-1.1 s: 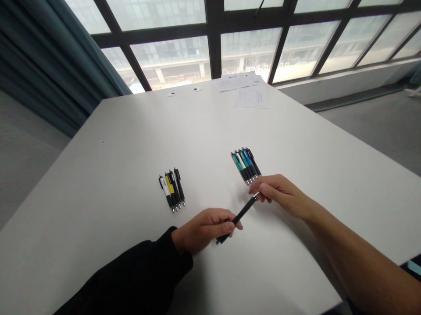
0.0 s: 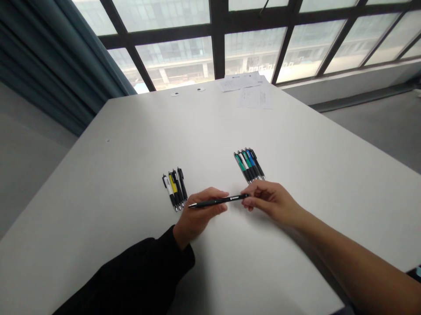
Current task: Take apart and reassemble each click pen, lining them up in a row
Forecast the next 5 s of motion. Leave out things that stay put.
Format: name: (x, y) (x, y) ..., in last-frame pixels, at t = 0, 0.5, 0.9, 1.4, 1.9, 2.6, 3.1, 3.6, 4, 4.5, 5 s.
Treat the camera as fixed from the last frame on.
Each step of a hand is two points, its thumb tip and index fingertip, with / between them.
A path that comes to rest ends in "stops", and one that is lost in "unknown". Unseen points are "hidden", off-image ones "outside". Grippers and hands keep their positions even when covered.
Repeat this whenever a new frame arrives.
black click pen: (218, 201) (235, 183) (258, 204) (257, 217) (222, 186) (238, 173) (237, 168) stops
black click pen: (183, 184) (183, 184) (183, 184) (183, 184) (183, 184) (183, 184) (177, 183) (215, 187) (222, 188) (218, 184) (218, 184)
left hand: (226, 206)/(226, 198) (215, 192)/(215, 187) (255, 239)/(250, 220) (267, 256)/(263, 247) (242, 202)/(240, 204) (244, 206)/(237, 216) (189, 189)/(181, 190) (207, 196)/(210, 194) (208, 197)/(204, 192) (202, 188)/(202, 187) (203, 189)/(203, 190)
right hand: (245, 202)/(244, 198) (265, 178)/(260, 174) (268, 173)/(258, 189) (254, 185)/(257, 219) (236, 214)/(245, 217) (246, 192)/(252, 200) (247, 190)/(252, 199) (245, 190)/(243, 181) (249, 185)/(252, 185) (249, 182)/(250, 181) (251, 178)/(252, 183)

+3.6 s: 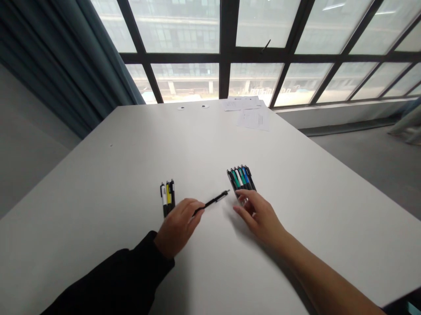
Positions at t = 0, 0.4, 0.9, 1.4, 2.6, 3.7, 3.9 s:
black click pen: (209, 203) (215, 205) (212, 200) (212, 201) (217, 208) (193, 238) (194, 226)
left hand: (201, 210)/(204, 208) (202, 211)/(199, 205) (198, 202)/(197, 200) (198, 203)/(198, 204) (201, 210)/(202, 228) (219, 230)/(205, 243) (216, 219)/(208, 242)
right hand: (237, 207)/(236, 198) (240, 202)/(243, 202) (241, 199)/(243, 198) (243, 196)/(244, 200) (244, 193)/(252, 210) (223, 231)/(230, 237) (223, 232)/(227, 228)

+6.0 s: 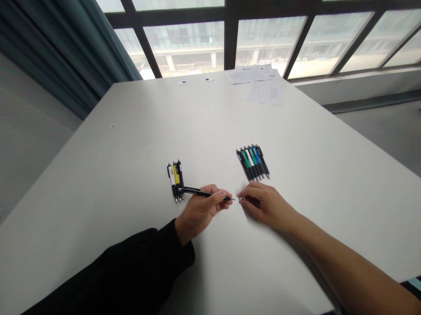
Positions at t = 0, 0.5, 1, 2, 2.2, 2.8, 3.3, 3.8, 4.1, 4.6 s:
black click pen: (205, 193) (209, 198) (197, 195) (196, 191) (196, 192) (197, 192) (217, 204) (233, 208) (235, 207) (236, 203)
thin ink refill: (232, 199) (231, 197) (231, 195) (250, 187) (244, 206) (244, 201) stops
left hand: (228, 192)/(219, 200) (231, 201)/(223, 201) (221, 193)/(211, 196) (218, 189)/(209, 193) (211, 186)/(202, 189) (213, 189)/(205, 192) (243, 213)/(238, 205) (234, 216)/(235, 207) (234, 215)/(236, 209) (229, 200)/(225, 198)
right hand: (244, 202)/(238, 201) (245, 205)/(242, 207) (250, 204)/(250, 207) (264, 191)/(266, 195) (261, 202)/(262, 206) (260, 203)/(261, 205) (243, 211)/(245, 211) (256, 212)/(260, 213) (255, 210)/(256, 211) (256, 208)/(256, 207)

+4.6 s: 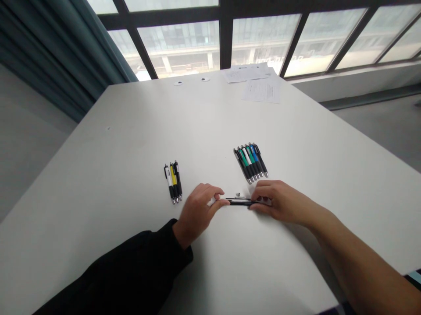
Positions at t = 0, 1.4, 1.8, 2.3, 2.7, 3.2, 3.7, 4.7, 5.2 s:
black click pen: (234, 202) (236, 219) (239, 232) (231, 239) (232, 241) (234, 240) stops
thin ink refill: (241, 199) (241, 199) (248, 204) (256, 186) (259, 192) (248, 208) stops
small pen spring: (239, 197) (239, 197) (239, 197) (239, 197) (239, 197) (239, 197) (239, 197) (239, 197) (257, 198)
left hand: (227, 200)/(222, 197) (239, 228)/(243, 218) (241, 238)/(243, 222) (243, 236)/(236, 233) (245, 248)/(235, 236) (247, 247)/(238, 236) (248, 247)/(236, 233) (249, 243)/(239, 234) (247, 242)/(239, 235)
right hand: (254, 207)/(254, 206) (254, 204)/(252, 199) (252, 202)/(252, 205) (273, 184)/(267, 182) (268, 178)/(266, 181) (252, 217)/(245, 204) (247, 204)/(254, 209) (245, 201)/(242, 197) (256, 198)/(257, 200)

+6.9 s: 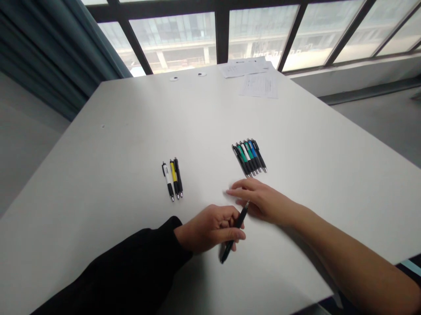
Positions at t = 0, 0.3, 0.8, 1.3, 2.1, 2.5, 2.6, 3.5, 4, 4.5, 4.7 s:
black click pen: (235, 234) (235, 233) (234, 234) (234, 233) (232, 235) (232, 236) (231, 239) (226, 204) (240, 229) stops
silver pen tip cone: (248, 190) (251, 190) (252, 193) (250, 203) hidden hidden hidden (242, 235) (239, 267) (239, 272) (238, 271)
left hand: (249, 238)/(240, 232) (248, 238)/(240, 232) (248, 238)/(240, 232) (247, 235)/(241, 232) (247, 235)/(238, 235) (247, 239)/(237, 238) (248, 243)/(237, 240) (223, 195)/(228, 199) (243, 215)/(245, 228) stops
right hand: (245, 202)/(228, 195) (250, 195)/(244, 191) (254, 201)/(248, 193) (252, 208)/(246, 203) (246, 209)/(260, 215) (246, 214)/(262, 219) (245, 218)/(264, 221) (244, 190)/(228, 202) (235, 189)/(235, 205) (237, 193)/(237, 206) (236, 193)/(237, 207)

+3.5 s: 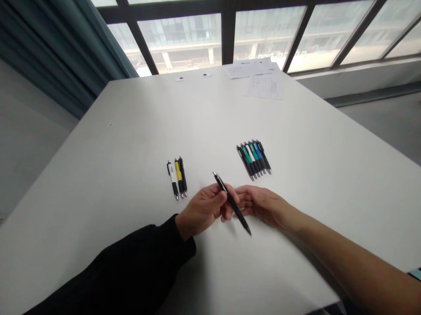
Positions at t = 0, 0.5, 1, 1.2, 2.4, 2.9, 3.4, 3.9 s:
black click pen: (232, 203) (245, 228) (245, 231) (245, 231) (241, 165) stops
black click pen: (184, 176) (184, 176) (184, 176) (184, 176) (184, 176) (186, 175) (184, 183) (231, 188)
white click pen: (173, 179) (173, 179) (173, 179) (173, 179) (173, 179) (165, 172) (162, 174) (163, 185)
silver pen tip cone: (250, 234) (245, 264) (245, 268) (244, 267) hidden hidden hidden hidden
left hand: (229, 194)/(234, 198) (248, 214)/(249, 227) (250, 215)/(250, 228) (251, 216)/(250, 229) (208, 185)/(202, 183) (185, 188)/(184, 187) (181, 190)/(179, 187) (217, 196)/(213, 192)
right hand: (250, 189)/(234, 201) (240, 188)/(240, 205) (242, 193)/(243, 205) (242, 192)/(242, 206) (249, 181)/(254, 188) (246, 190)/(256, 200) (250, 198)/(260, 209) (260, 182)/(255, 178)

